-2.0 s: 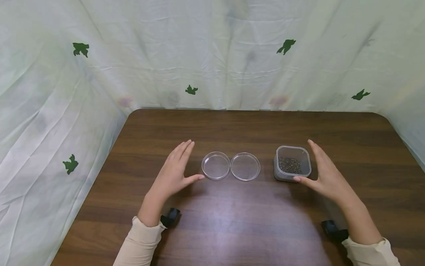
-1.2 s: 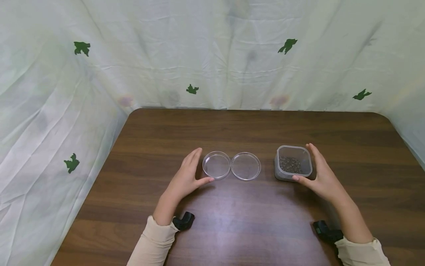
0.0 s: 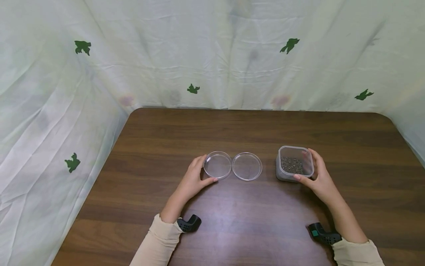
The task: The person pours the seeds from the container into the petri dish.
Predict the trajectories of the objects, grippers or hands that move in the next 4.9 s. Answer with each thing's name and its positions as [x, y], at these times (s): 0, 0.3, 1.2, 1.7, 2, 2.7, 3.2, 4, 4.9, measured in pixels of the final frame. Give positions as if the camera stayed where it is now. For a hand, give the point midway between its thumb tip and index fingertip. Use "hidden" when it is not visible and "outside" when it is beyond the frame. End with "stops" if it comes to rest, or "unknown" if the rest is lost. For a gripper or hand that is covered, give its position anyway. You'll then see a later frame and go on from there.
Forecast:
clear plastic seed container: [295, 163] [295, 164] [285, 159] [277, 151] [270, 148] [254, 147] [246, 148] [237, 148] [234, 148]
right hand: [296, 162] [295, 162] [285, 159] [277, 152] [270, 149] [252, 147] [243, 149] [233, 150] [228, 150]

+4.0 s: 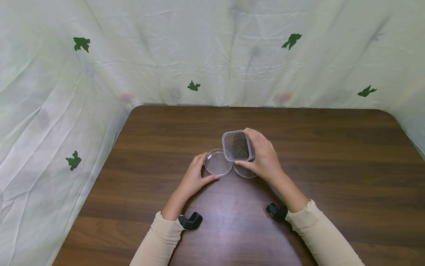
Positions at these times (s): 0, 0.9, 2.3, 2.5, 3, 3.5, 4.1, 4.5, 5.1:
right hand: [234, 147] [229, 148] [224, 148] stops

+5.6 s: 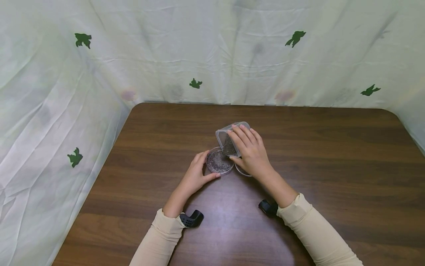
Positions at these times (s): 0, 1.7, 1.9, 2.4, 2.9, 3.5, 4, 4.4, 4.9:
clear plastic seed container: [233, 139] [234, 140] [235, 140] [237, 140] [240, 139] [246, 138] [254, 138] [265, 139] [279, 139]
right hand: [223, 146] [224, 145] [225, 144] [231, 140] [237, 138] [246, 138] [254, 138] [266, 138] [279, 139]

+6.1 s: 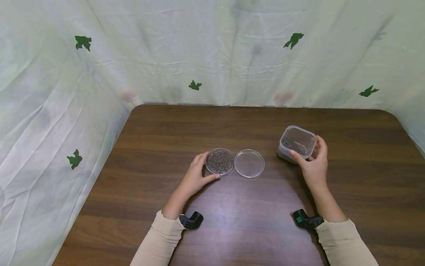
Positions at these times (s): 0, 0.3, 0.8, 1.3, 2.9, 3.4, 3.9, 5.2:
right hand: [297, 143] [298, 144] [299, 143] [307, 140] [265, 158] [257, 162] [253, 165] [250, 165]

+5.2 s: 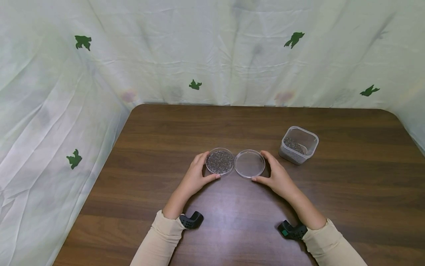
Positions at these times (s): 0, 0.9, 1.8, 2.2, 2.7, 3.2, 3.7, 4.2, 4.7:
clear petri dish lid: [250, 163] [248, 160] [243, 158] [241, 157] [240, 156] [236, 156] [233, 156] [231, 156] [227, 156]
right hand: [250, 164] [248, 160] [239, 156] [236, 155] [233, 154] [229, 153] [227, 153] [224, 155] [222, 157]

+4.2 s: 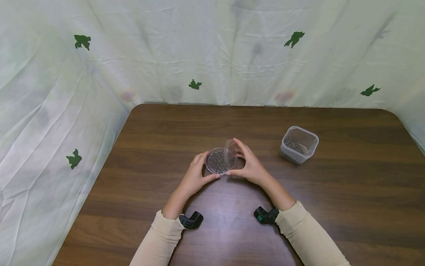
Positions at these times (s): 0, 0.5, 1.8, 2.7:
clear petri dish lid: [230, 156] [227, 156] [222, 158] [220, 160]

